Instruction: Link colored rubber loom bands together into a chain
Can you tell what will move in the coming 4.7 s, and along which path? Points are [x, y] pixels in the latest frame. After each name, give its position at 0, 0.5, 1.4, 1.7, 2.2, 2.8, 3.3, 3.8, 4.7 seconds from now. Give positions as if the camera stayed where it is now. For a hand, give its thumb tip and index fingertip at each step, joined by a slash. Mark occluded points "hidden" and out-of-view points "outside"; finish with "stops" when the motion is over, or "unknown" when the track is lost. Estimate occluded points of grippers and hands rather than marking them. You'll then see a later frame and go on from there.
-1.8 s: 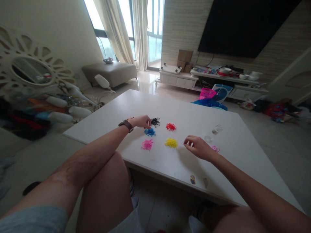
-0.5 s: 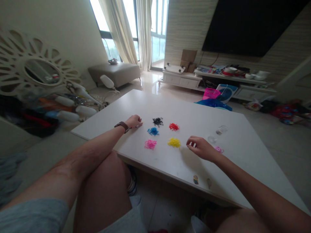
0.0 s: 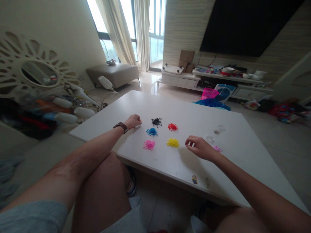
black loom band: hidden hidden [183, 138] [183, 137] [182, 139] [184, 138] [184, 137] [182, 132] [161, 124]
left hand: [140, 124]/[140, 124] [158, 123]/[158, 123] [185, 137]/[182, 139] [181, 136]/[182, 136] [178, 140]/[180, 139] [183, 137]/[183, 139] [186, 138]/[183, 138] [182, 132]/[180, 134] [159, 119]/[162, 121]
right hand: [188, 146]/[186, 148] [187, 146]/[186, 147] [187, 138]/[185, 138] [188, 137]/[186, 137] [188, 137]/[185, 138] [188, 138]/[186, 137] stops

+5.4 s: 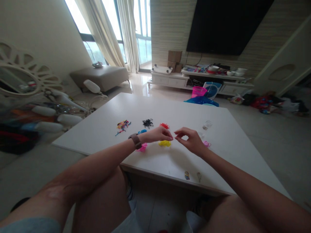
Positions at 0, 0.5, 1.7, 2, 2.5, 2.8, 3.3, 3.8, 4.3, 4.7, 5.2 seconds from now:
pink loom band: [174, 138] [142, 143] hidden hidden hidden hidden hidden hidden hidden hidden hidden
left hand: [173, 140]/[172, 141] [139, 144]/[142, 141] [159, 135]/[159, 133] [165, 138]/[164, 136] [153, 127]/[153, 126] [128, 119]/[128, 118] [125, 128]/[123, 128] [125, 124]/[123, 123] [124, 127]/[123, 126] [125, 123]/[123, 123] [123, 124]/[121, 121]
right hand: [176, 137]/[174, 135] [178, 138]/[175, 136] [178, 140]/[174, 139] [179, 139]/[175, 138] [179, 140]/[175, 140] [179, 140]/[176, 141] [178, 142]/[174, 143] stops

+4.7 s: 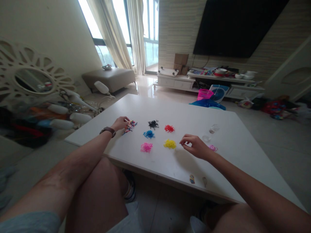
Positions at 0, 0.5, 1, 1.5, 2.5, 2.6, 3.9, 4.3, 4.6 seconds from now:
red loom band: hidden hidden hidden hidden [155, 131] [167, 138] [175, 140] [174, 142] [176, 140]
left hand: [131, 124]/[130, 123] [130, 124]/[128, 121] [128, 123]/[127, 121] [128, 124]/[129, 123] [156, 131]/[156, 130] [168, 141]/[167, 139] [173, 141]/[174, 141] [175, 146]/[177, 141] [168, 140]/[170, 135]
right hand: [184, 145]/[180, 147] [184, 145]/[180, 147] [184, 145]/[180, 147] [185, 146]/[181, 147] [180, 146]/[178, 147] [179, 145]/[177, 143] [177, 142]/[175, 143] [175, 144]/[173, 145] [179, 139]/[178, 142]

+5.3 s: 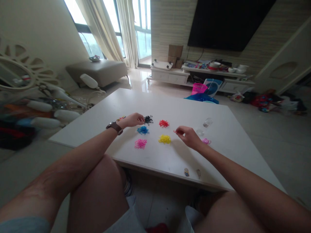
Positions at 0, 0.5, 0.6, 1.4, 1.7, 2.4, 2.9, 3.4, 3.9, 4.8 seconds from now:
red loom band: [174, 131] [171, 135] [171, 136] [172, 133] [171, 134] [173, 133] [165, 124] hidden hidden hidden
left hand: [144, 124]/[145, 123] [168, 138]/[170, 135] [169, 137]/[169, 138] [164, 133]/[163, 135] [166, 135]/[166, 137] [165, 133]/[166, 134] [165, 126]/[164, 128] [162, 118]/[159, 123] [126, 122]/[125, 120] [125, 117]/[123, 119]
right hand: [177, 133]/[176, 135] [172, 137]/[171, 138] [172, 137]/[171, 138] [180, 133]/[179, 135] [177, 134]/[176, 137] [179, 133]/[178, 135] [179, 131]/[178, 129] [179, 136]/[176, 133] [180, 137]/[178, 136] [180, 138]/[178, 139]

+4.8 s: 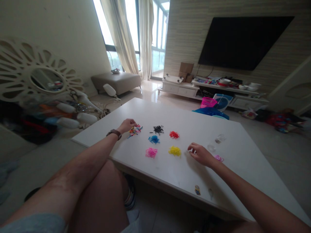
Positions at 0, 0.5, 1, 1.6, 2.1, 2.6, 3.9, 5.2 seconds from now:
black loom band: hidden hidden hidden hidden [167, 132] [184, 146] [155, 136] [155, 136]
left hand: [138, 125]/[136, 126] [139, 126]/[137, 127] [140, 126]/[138, 127] [154, 130]/[153, 131] [169, 132]/[167, 132] [185, 150]/[184, 149] [155, 134]/[152, 134] [153, 134]/[150, 135]
right hand: [191, 152]/[188, 152] [191, 153]/[188, 153] [191, 153]/[188, 153] [191, 154]/[188, 154] [188, 149]/[187, 150] [185, 147]/[184, 149] [156, 139]/[156, 138] [163, 138]/[161, 139]

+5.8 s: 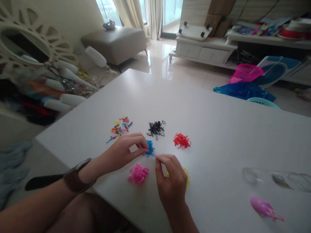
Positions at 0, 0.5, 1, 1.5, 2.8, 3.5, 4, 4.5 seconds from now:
black loom band: [151, 153] [150, 157] [153, 154] [153, 125] hidden hidden hidden hidden
left hand: [147, 151]/[146, 152] [145, 159]/[146, 158] [151, 153]/[154, 155] [151, 128]/[155, 123] [113, 128]/[113, 127] [124, 127]/[125, 129] [125, 129]/[124, 130] [123, 131]/[119, 135]
right hand: [160, 162]/[154, 159] [158, 162]/[152, 162] [157, 161]/[151, 159] [157, 161]/[152, 155] [184, 141]/[182, 141] [186, 149]/[184, 147] [186, 150]/[185, 151] [184, 150]/[184, 153]

